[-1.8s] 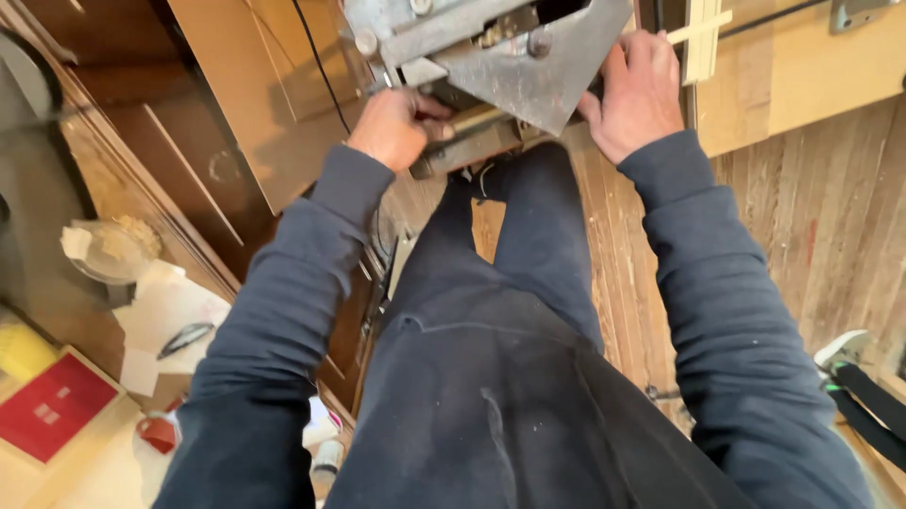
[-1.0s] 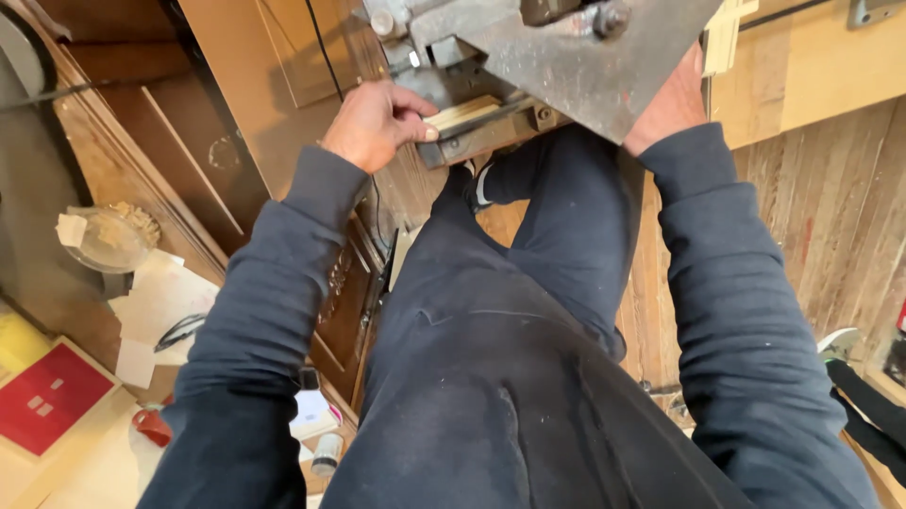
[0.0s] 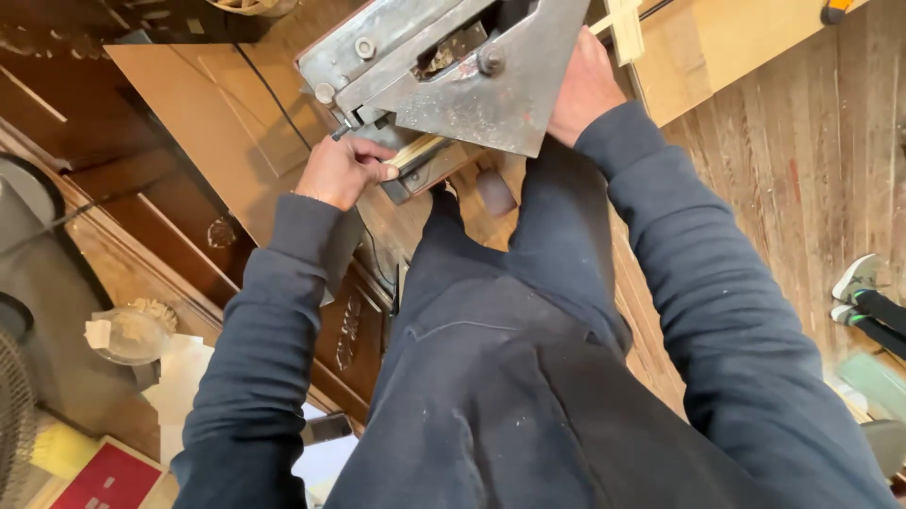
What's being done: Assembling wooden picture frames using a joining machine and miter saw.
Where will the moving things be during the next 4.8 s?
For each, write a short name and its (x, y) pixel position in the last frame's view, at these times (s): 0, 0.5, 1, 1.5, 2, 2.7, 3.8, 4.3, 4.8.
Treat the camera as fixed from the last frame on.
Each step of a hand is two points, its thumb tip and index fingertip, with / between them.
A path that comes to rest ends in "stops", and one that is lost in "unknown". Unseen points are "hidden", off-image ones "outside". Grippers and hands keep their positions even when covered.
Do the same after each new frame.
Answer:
pale wooden frame molding strip: (413, 151) (412, 156) (425, 157) (439, 158) (453, 159) (453, 154) (459, 151) stops
pale wooden frame molding strip: hidden (576, 52) (799, 88) (759, 66) (753, 83) stops
left hand: (391, 174)/(387, 154) (407, 167)/(398, 154) (401, 166)/(401, 152) (398, 173)/(395, 154) (435, 175)/(433, 155) (433, 175)/(426, 153) (440, 176)/(422, 151) (439, 173)/(424, 153) (435, 169)/(425, 154)
right hand: (518, 90)/(519, 49) (573, 63)/(571, 33) (772, 91)/(777, 83) (736, 87)/(744, 81) (566, 191)/(572, 143) (473, 161)/(484, 135) (481, 156)/(488, 132) (482, 153)/(488, 129) (562, 141)/(572, 107)

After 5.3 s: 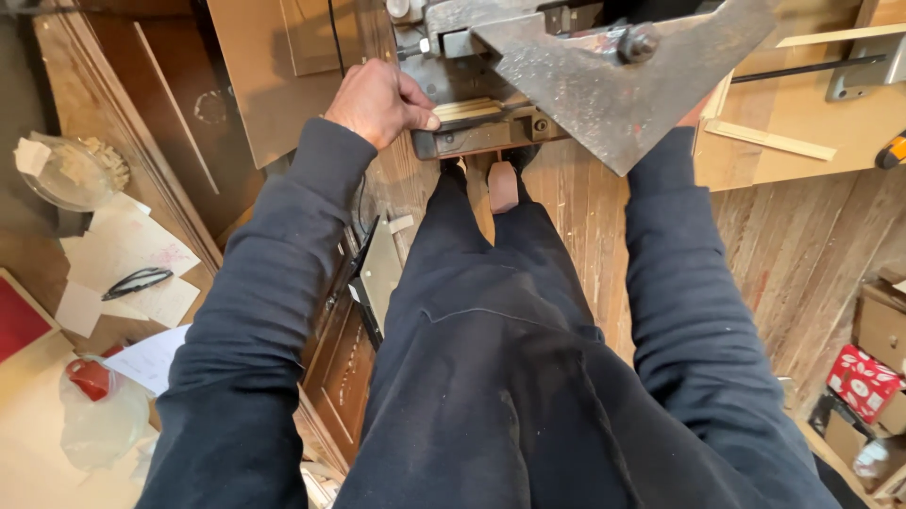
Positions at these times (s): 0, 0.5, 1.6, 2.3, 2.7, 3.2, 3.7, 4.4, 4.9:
pale wooden frame molding strip: (466, 110) (469, 115) (483, 119) (477, 124) stops
left hand: (433, 121)/(427, 105) (435, 124)/(430, 108) (445, 133)/(440, 116) stops
right hand: (695, 47)/(716, 33) (707, 48)/(719, 39) (687, 72)/(680, 71) (674, 45)/(653, 49) (659, 37)/(646, 53) (671, 39)/(648, 54) (671, 44)/(647, 50) (662, 41)/(652, 56) (657, 41)/(655, 53)

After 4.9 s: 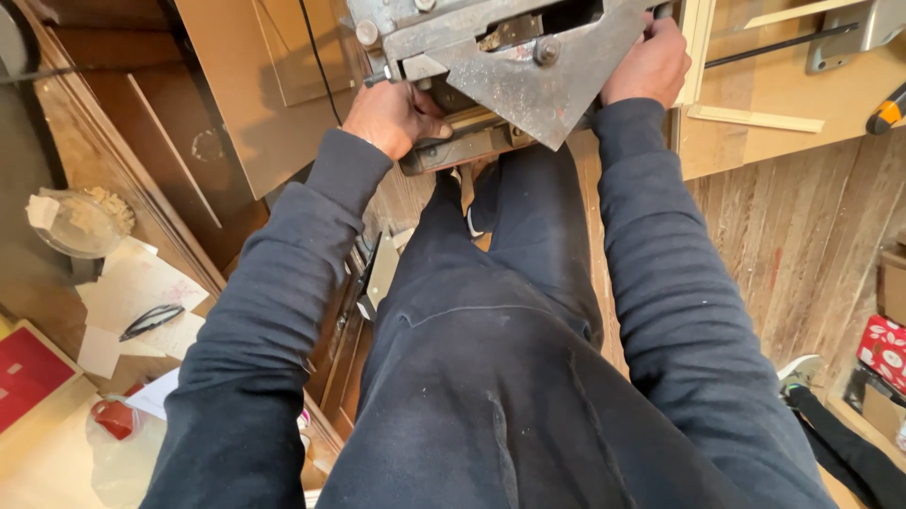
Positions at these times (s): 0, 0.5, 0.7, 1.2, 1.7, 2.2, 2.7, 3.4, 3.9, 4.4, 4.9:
pale wooden frame molding strip: (471, 120) (470, 119) (460, 121) (425, 135) (407, 205) (530, 275) (631, 310) (647, 291) (629, 258) (681, 129) (693, 13)
short thin wooden stick: hidden hidden hidden hidden hidden hidden hidden hidden hidden (745, 181) (794, 139)
left hand: (446, 132)/(434, 116) (448, 134)/(436, 121) (432, 137)/(424, 122) (403, 145)/(405, 142) (384, 204)/(406, 200) (511, 272)/(536, 264) (614, 303)/(633, 290) (633, 286)/(651, 271) (632, 275)/(637, 249) (690, 137)/(686, 119) (698, 16)/(680, 9)
right hand: (638, 18)/(638, 30) (636, 25)/(636, 24) (653, 14)/(645, 25) (676, 12)/(659, 15) (675, 29)/(670, 27) (555, 259)/(545, 241) (652, 295)/(636, 288) (671, 272)/(654, 266) (663, 229)/(644, 232) (756, 165)/(734, 171) (806, 122)/(783, 132)

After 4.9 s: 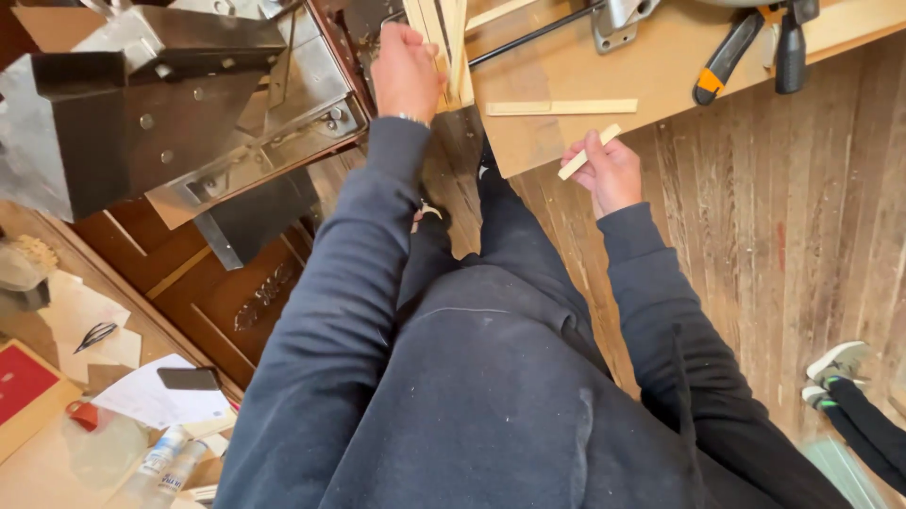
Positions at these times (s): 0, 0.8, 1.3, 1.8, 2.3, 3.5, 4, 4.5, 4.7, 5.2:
pale wooden frame molding strip: (429, 40) (471, 61) (449, 219) (451, 214) (403, 186) (273, 240) (367, 228) (433, 63) (433, 67) (444, 71)
pale wooden frame molding strip: (562, 107) (583, 113) (582, 118) (587, 114) (483, 179) (348, 247) (411, 72) (436, 51) (445, 46) (452, 46)
short thin wooden stick: (589, 151) (603, 105) (571, 110) (556, 121) (537, 182) (371, 261) (402, 136) (435, 6) outside outside
left hand: (433, 42)/(416, 37) (464, 98)/(453, 98) (475, 221)/(468, 214) (470, 230)/(473, 226) (447, 209)/(442, 173) (324, 254)/(312, 238) (346, 226)/(334, 196) (407, 90)/(391, 44) (407, 90)/(397, 40) (419, 86)/(412, 62)
right hand: (594, 133)/(579, 145) (592, 126)/(602, 96) (564, 127)/(570, 105) (551, 126)/(555, 113) (491, 201)/(490, 180) (340, 277)/(331, 251) (414, 90)/(409, 61) (424, 40)/(412, 17) (444, 35)/(437, 23) (452, 31)/(462, 20)

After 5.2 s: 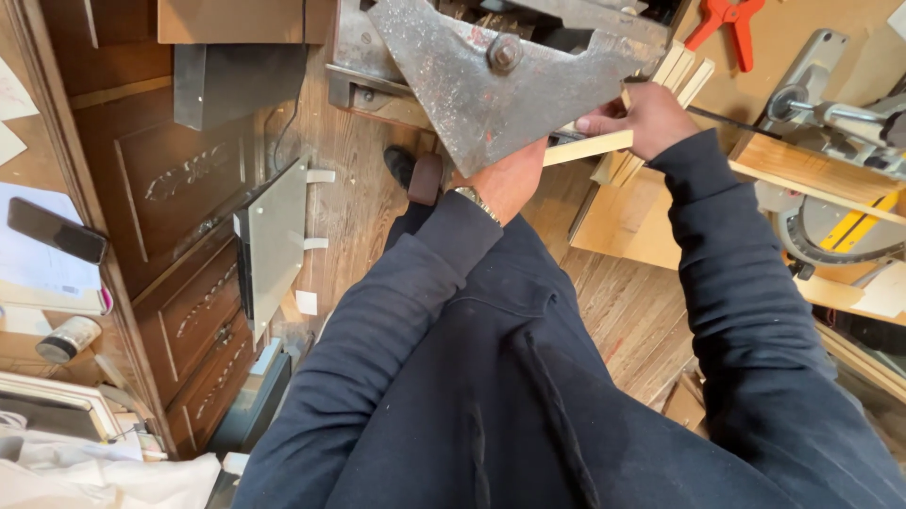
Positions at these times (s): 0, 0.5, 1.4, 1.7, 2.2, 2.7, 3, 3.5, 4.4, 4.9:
pale wooden frame molding strip: (559, 153) (558, 150) (558, 145) (559, 141) (554, 145) (555, 143) (557, 142) (561, 141) (560, 145) (589, 163)
pale wooden frame molding strip: (569, 129) (569, 125) (569, 119) (571, 113) (567, 111) (566, 108) (568, 107) (568, 104) (567, 111) (525, 122)
short thin wooden stick: (626, 99) (624, 98) (622, 97) (628, 90) (628, 85) (630, 81) (631, 79) (627, 76) (627, 83) (665, 112)
left hand: (529, 147)/(537, 121) (539, 141)/(544, 112) (540, 138)/(548, 110) (540, 136)/(549, 112) (539, 141)/(545, 104) (541, 140)/(547, 99) (541, 139)/(548, 99) (542, 135)/(547, 97) (543, 133)/(546, 101) (565, 146)/(557, 136)
right hand: (585, 125)/(593, 117) (583, 123)/(580, 96) (584, 114)/(588, 123) (584, 113)/(585, 101) (580, 115)/(608, 127) (580, 112)/(609, 122) (580, 111)/(608, 118) (577, 109)/(609, 119) (579, 113)/(613, 123) (608, 144)/(634, 152)

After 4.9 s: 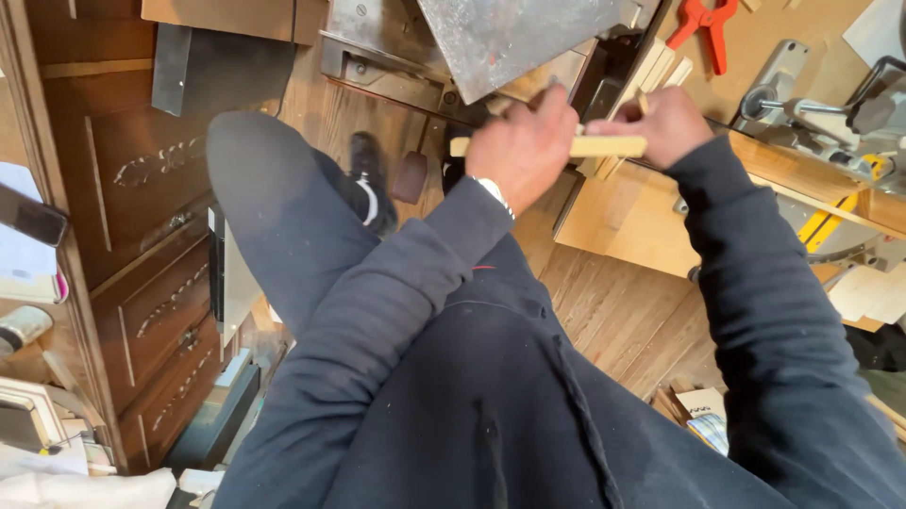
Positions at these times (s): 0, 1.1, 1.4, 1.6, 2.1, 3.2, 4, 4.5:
pale wooden frame molding strip: (573, 146) (383, 313) (181, 218) (248, 259) (247, 246) (241, 252) (234, 249) (245, 249)
pale wooden frame molding strip: (512, 107) (368, 269) (387, 295) (382, 312) (354, 340) (313, 296) (311, 289) (319, 327)
short thin wooden stick: (644, 103) (472, 264) (426, 308) (407, 306) (387, 316) (365, 329) (367, 322) (355, 311)
left hand: (552, 129)/(544, 119) (371, 280)/(367, 274) (233, 257)/(222, 239) (296, 298)/(309, 258) (303, 275)/(311, 269) (292, 285)/(291, 254) (287, 282)/(285, 251) (291, 278)/(290, 256)
right hand: (591, 132)/(615, 142) (401, 299)/(401, 284) (390, 304)/(386, 293) (399, 300)/(371, 311) (382, 307)/(352, 332) (321, 319)/(326, 301) (323, 311)/(330, 297) (328, 312)/(318, 301)

